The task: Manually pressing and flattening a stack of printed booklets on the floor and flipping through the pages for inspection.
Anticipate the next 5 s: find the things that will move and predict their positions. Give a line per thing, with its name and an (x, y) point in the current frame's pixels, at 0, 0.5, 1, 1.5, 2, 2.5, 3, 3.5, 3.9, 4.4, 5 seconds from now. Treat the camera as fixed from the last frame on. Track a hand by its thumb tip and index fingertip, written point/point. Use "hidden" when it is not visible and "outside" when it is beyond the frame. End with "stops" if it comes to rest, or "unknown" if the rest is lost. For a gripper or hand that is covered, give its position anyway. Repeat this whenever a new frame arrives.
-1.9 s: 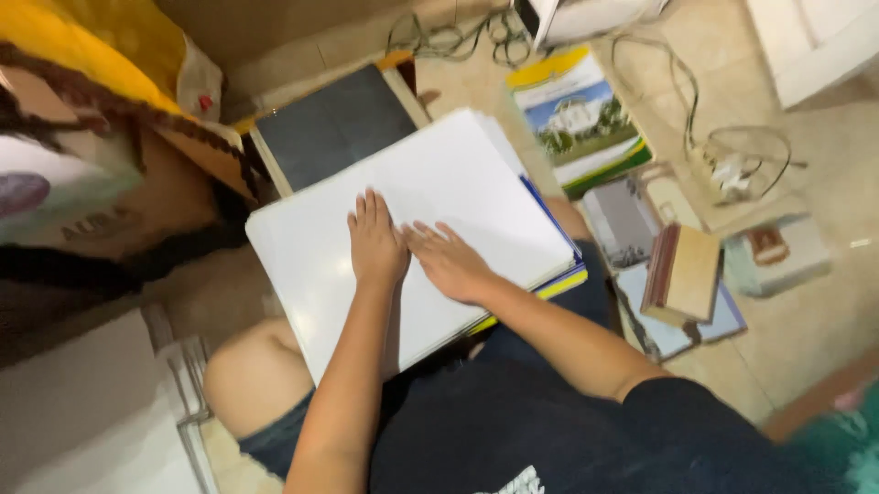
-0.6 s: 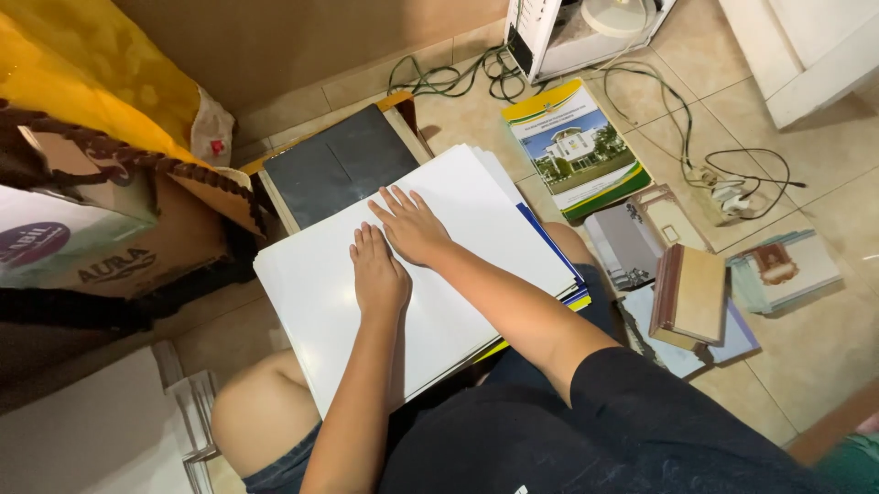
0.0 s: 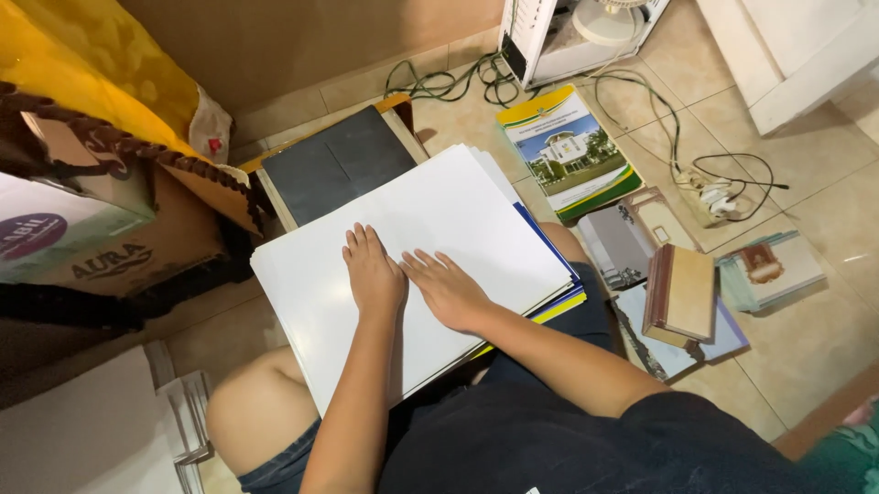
left hand: (383, 258)/(368, 229) (378, 258)/(363, 229) (368, 261)/(356, 229) (374, 262)/(359, 233) (375, 260)/(363, 232) (399, 259)/(384, 234) (412, 281)/(394, 255) (383, 224)/(364, 204) (377, 246)/(364, 220) stops
right hand: (424, 282)/(399, 261) (381, 218)/(363, 200) (423, 302)/(407, 278) (373, 224)/(358, 207) (431, 316)/(408, 293) (416, 229)/(410, 204) (415, 228)/(409, 203) (420, 229)/(414, 204) (418, 247)/(409, 223) (402, 260)/(388, 235) (422, 286)/(404, 261)

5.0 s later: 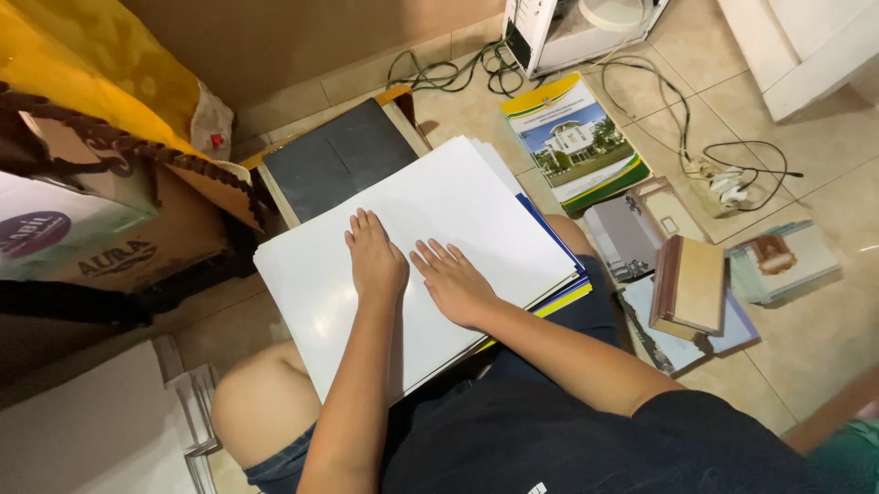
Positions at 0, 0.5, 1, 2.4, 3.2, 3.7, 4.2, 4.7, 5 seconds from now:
left hand: (385, 245)/(369, 215) (384, 243)/(368, 217) (388, 247)/(371, 217) (383, 243)/(367, 219) (408, 240)/(392, 215) (391, 239)/(380, 216) (391, 240)/(376, 216) stops
right hand: (429, 278)/(411, 253) (392, 229)/(376, 208) (413, 262)/(397, 237) (402, 231)/(386, 210) (437, 225)/(431, 200) (430, 268)/(419, 236) (397, 237)/(382, 217) (421, 277)/(404, 254) (382, 219)/(369, 199)

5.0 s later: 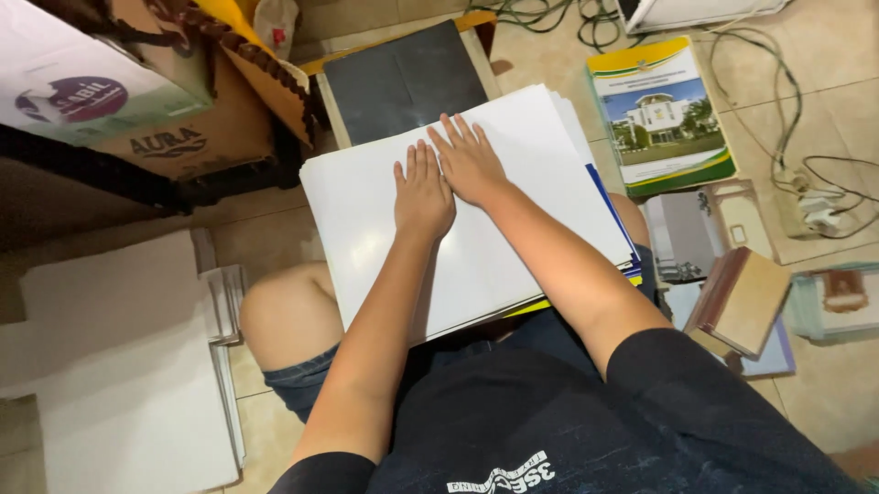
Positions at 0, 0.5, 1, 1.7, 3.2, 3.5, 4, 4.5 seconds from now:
left hand: (442, 178)/(430, 151) (453, 193)/(439, 162) (441, 148)/(426, 124) (444, 185)/(436, 155) (429, 177)/(413, 146) (425, 183)/(415, 146) (426, 177)/(415, 150) (435, 153)/(421, 129)
right hand: (441, 155)/(431, 131) (474, 180)/(470, 153) (481, 194)/(477, 167) (475, 258)/(465, 225) (436, 163)/(434, 133) (468, 248)/(458, 216) (430, 155)/(426, 126) (484, 202)/(486, 173)

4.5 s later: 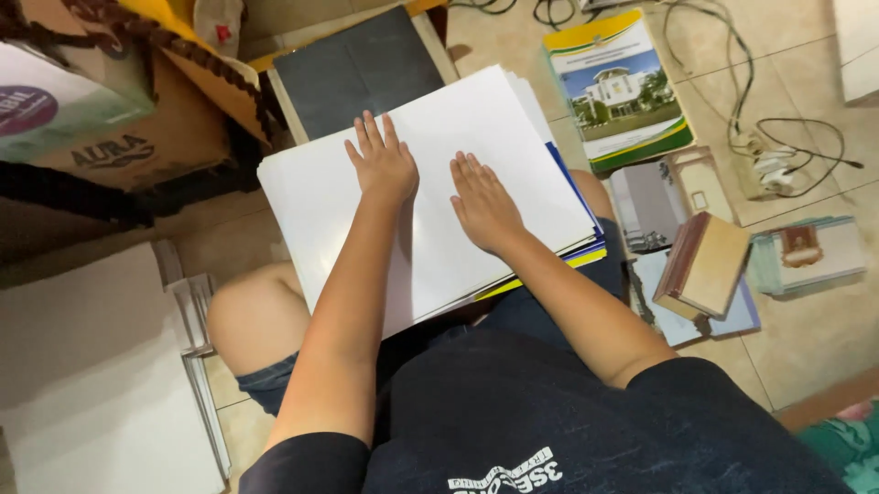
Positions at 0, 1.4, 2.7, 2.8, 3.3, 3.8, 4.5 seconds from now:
yellow-green booklet cover with building photo: (618, 88) (618, 88) (615, 80) (611, 86) (531, 93) (492, 188) (483, 181)
left hand: (400, 145)/(384, 120) (431, 183)/(419, 151) (434, 180)/(423, 150) (433, 181)/(423, 153) (431, 179)/(423, 152) (443, 206)/(428, 172) (437, 198)/(420, 166)
right hand: (453, 194)/(453, 163) (649, 125)/(654, 115) (578, 143)/(589, 139) (591, 140)/(592, 141) (564, 179)/(564, 186) (558, 193)/(573, 175) (555, 186)/(571, 172)

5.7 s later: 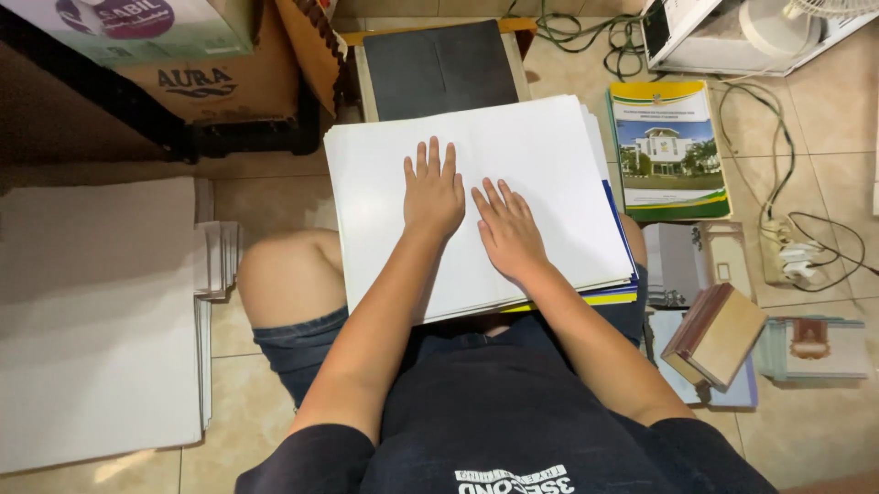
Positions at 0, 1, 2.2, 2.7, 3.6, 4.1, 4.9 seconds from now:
left hand: (457, 176)/(449, 148) (453, 178)/(450, 153) (450, 179)/(445, 150) (451, 178)/(444, 150) (449, 182)/(442, 152) (451, 182)/(444, 152) (498, 253)/(489, 216)
right hand: (482, 220)/(475, 191) (458, 153)/(458, 123) (482, 241)/(480, 208) (453, 146)/(456, 117) (451, 146)/(456, 116) (471, 220)/(472, 186) (506, 173)/(517, 148)

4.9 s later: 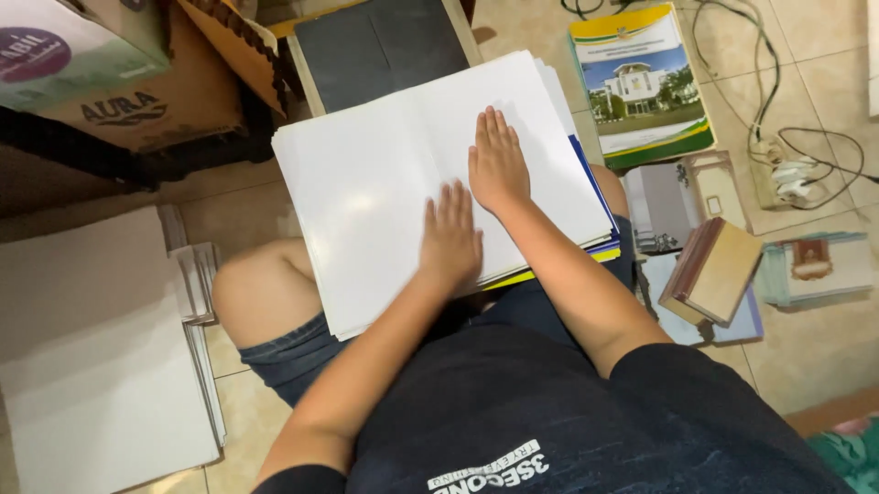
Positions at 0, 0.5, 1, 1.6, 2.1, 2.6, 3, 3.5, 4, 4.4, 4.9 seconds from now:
yellow-green booklet cover with building photo: (641, 86) (641, 86) (641, 86) (641, 86) (641, 86) (641, 86) (641, 86) (656, 83) (535, 137) (521, 134) (519, 155)
left hand: (479, 232)/(465, 194) (438, 122)/(419, 93) (422, 143)/(417, 107) (413, 143)/(408, 110) (407, 139)/(405, 109) (413, 134)/(410, 106) (428, 142)/(427, 115) (429, 143)/(423, 115) (437, 158)/(434, 133) (463, 180)/(441, 144) (473, 195)/(443, 142)
right hand: (473, 147)/(483, 118) (481, 152)/(490, 122) (458, 249)/(455, 209) (429, 159)/(421, 124) (439, 172)/(431, 136) (454, 227)/(443, 187) (618, 140)/(618, 122) (623, 146)/(626, 144) (553, 221)/(546, 214) (607, 153)/(624, 138) (609, 184)/(608, 163)

